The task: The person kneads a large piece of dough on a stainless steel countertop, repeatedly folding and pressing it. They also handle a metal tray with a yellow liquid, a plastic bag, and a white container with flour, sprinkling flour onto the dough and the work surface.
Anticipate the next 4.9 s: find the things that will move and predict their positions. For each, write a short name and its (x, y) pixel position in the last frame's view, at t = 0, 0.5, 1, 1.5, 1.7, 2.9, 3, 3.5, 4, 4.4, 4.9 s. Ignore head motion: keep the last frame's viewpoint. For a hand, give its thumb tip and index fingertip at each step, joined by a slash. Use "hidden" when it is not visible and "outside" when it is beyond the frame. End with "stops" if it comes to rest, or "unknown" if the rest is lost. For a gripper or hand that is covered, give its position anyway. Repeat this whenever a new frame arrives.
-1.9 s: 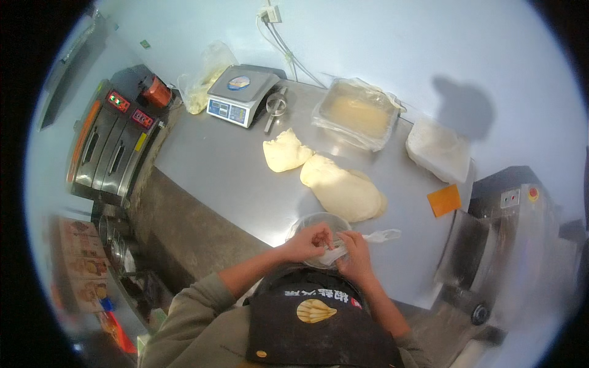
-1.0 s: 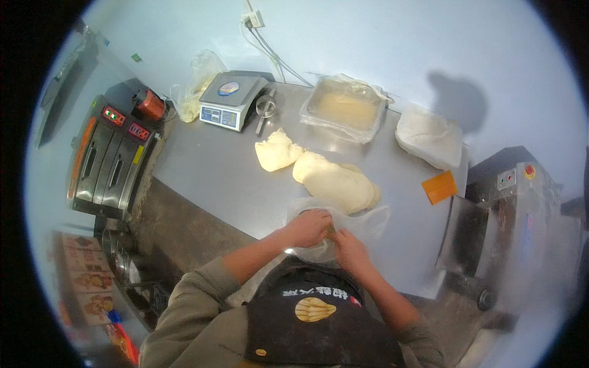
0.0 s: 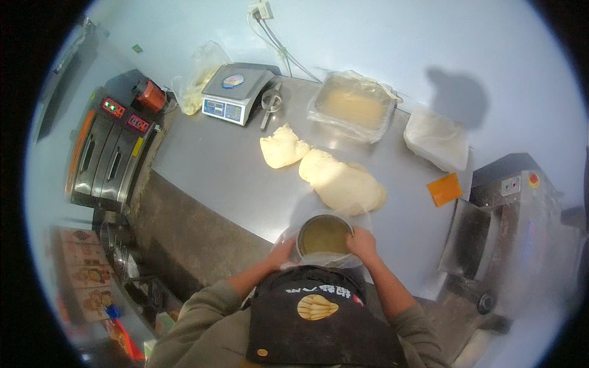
round steel pot: (325, 240) (323, 240) (339, 217) (361, 193) (349, 186) (305, 86) (305, 87) (300, 84) stops
small clear plastic bag: (322, 259) (310, 253) (288, 247) (269, 102) (292, 70) (291, 111) stops
left hand: (301, 262)/(299, 236) (290, 249)/(289, 233) (272, 245)/(276, 239) (238, 117)/(239, 114) (275, 101)/(270, 102) (280, 126)/(273, 116) (280, 124)/(272, 114) (281, 125)/(273, 115) (298, 161)/(298, 151) (329, 126)/(328, 130) (321, 125)/(320, 125)
right hand: (350, 234)/(352, 230) (348, 233)/(349, 232) (365, 222)/(362, 221) (387, 210)/(384, 212) (374, 208)/(372, 209) (318, 102)/(322, 102) (316, 103)/(319, 104) (317, 150)/(319, 151) (415, 178)/(413, 180) (401, 199)/(397, 201) (390, 244)/(385, 245)

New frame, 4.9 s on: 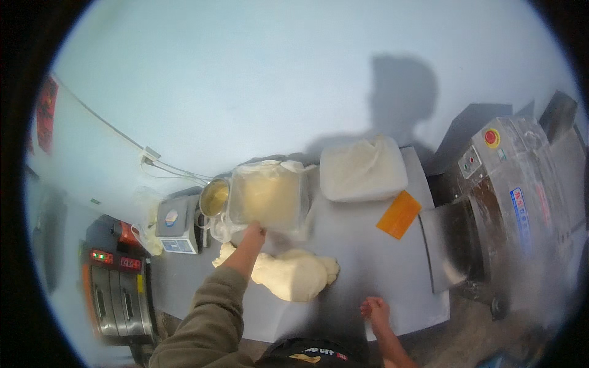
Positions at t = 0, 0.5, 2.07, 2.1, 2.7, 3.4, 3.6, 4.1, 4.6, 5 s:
rectangular metal tray of yellow liquid: (269, 198) (257, 245) (229, 321) (229, 320) (237, 317) (239, 318) (248, 313) (258, 286) (271, 236) (268, 221)
large clear plastic bag: (269, 194) (257, 241) (227, 320) (227, 319) (227, 320) (242, 311) (243, 310) (249, 333) (249, 331) (259, 329)
left hand: (257, 221)/(257, 221) (240, 268)/(240, 268) (222, 318)/(227, 323) (222, 317)/(227, 322) (211, 274)/(203, 262) (241, 248)/(243, 248) (214, 256)/(218, 258) (218, 310)/(220, 312) (239, 356)/(249, 355) outside/(266, 367)
right hand: (369, 299)/(365, 301) (301, 254)/(308, 238) (264, 314)/(272, 287) (266, 315)/(274, 286) (278, 313)/(282, 283) (282, 320)/(284, 289) (290, 318)/(295, 287) (302, 305)/(312, 275) (300, 252)/(317, 232) (287, 238)/(307, 224)

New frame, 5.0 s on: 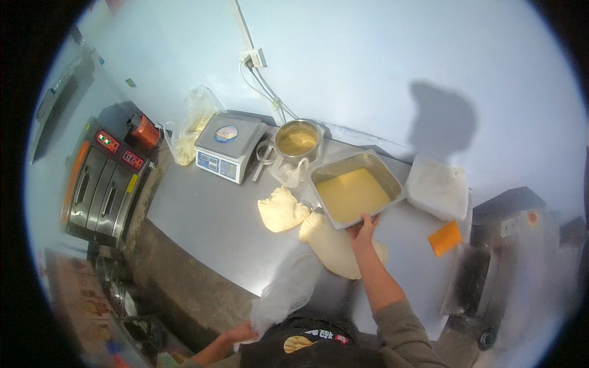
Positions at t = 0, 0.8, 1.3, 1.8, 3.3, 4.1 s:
large clear plastic bag: (285, 291) (253, 283) (255, 295) (256, 295) (262, 294) (262, 294)
left hand: (260, 336)/(259, 331) (239, 313)/(234, 313) (244, 329)/(241, 333) (246, 330)/(241, 332) (251, 329)/(247, 332) (252, 329)/(247, 333)
right hand: (363, 213)/(377, 208) (392, 202)/(388, 205) (386, 203)/(387, 205) (383, 221)/(379, 221) stops

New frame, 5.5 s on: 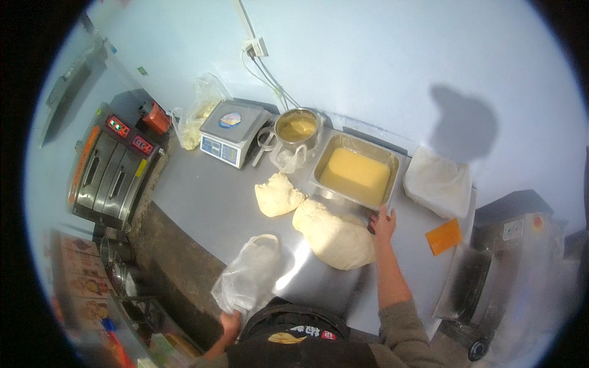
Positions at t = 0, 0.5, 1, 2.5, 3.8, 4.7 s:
large clear plastic bag: (248, 277) (279, 267) (306, 287) (386, 332) hidden outside
left hand: (238, 312)/(233, 310) (275, 305)/(278, 294) (307, 293)/(311, 275) (384, 324)/(393, 332) outside outside
right hand: (384, 207)/(388, 208) (282, 285)/(290, 256) (310, 299)/(306, 293) (364, 354)/(382, 351) outside outside

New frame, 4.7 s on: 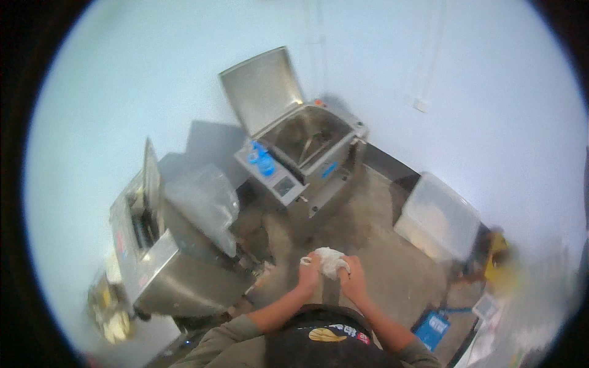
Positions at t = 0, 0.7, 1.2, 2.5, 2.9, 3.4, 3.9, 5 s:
large clear plastic bag: (329, 262) (273, 240) (241, 255) (285, 294) (204, 340) outside outside outside
left hand: (316, 254)/(324, 253) (211, 269)/(222, 263) (231, 282)/(237, 274) (286, 324)/(290, 331) outside outside outside outside
right hand: (345, 268)/(343, 257) (332, 193)/(321, 194) (232, 271)/(226, 275) (313, 256)/(314, 257) (230, 281)/(222, 284) (238, 337)/(244, 335) (136, 336)/(138, 338) (107, 356)/(104, 354)

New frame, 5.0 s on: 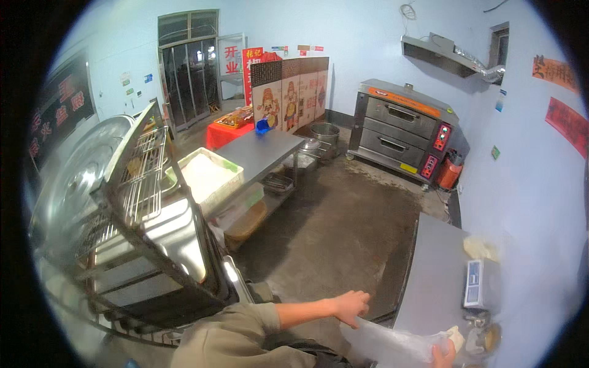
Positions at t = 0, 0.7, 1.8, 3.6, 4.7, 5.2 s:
large clear plastic bag: (398, 347) (429, 328) (394, 330) outside outside hidden
left hand: (353, 323)/(363, 312) (410, 317)/(409, 323) (390, 286)/(383, 286) outside outside outside
right hand: (431, 354)/(441, 341) (471, 338)/(476, 332) (423, 363)/(423, 363) outside outside outside

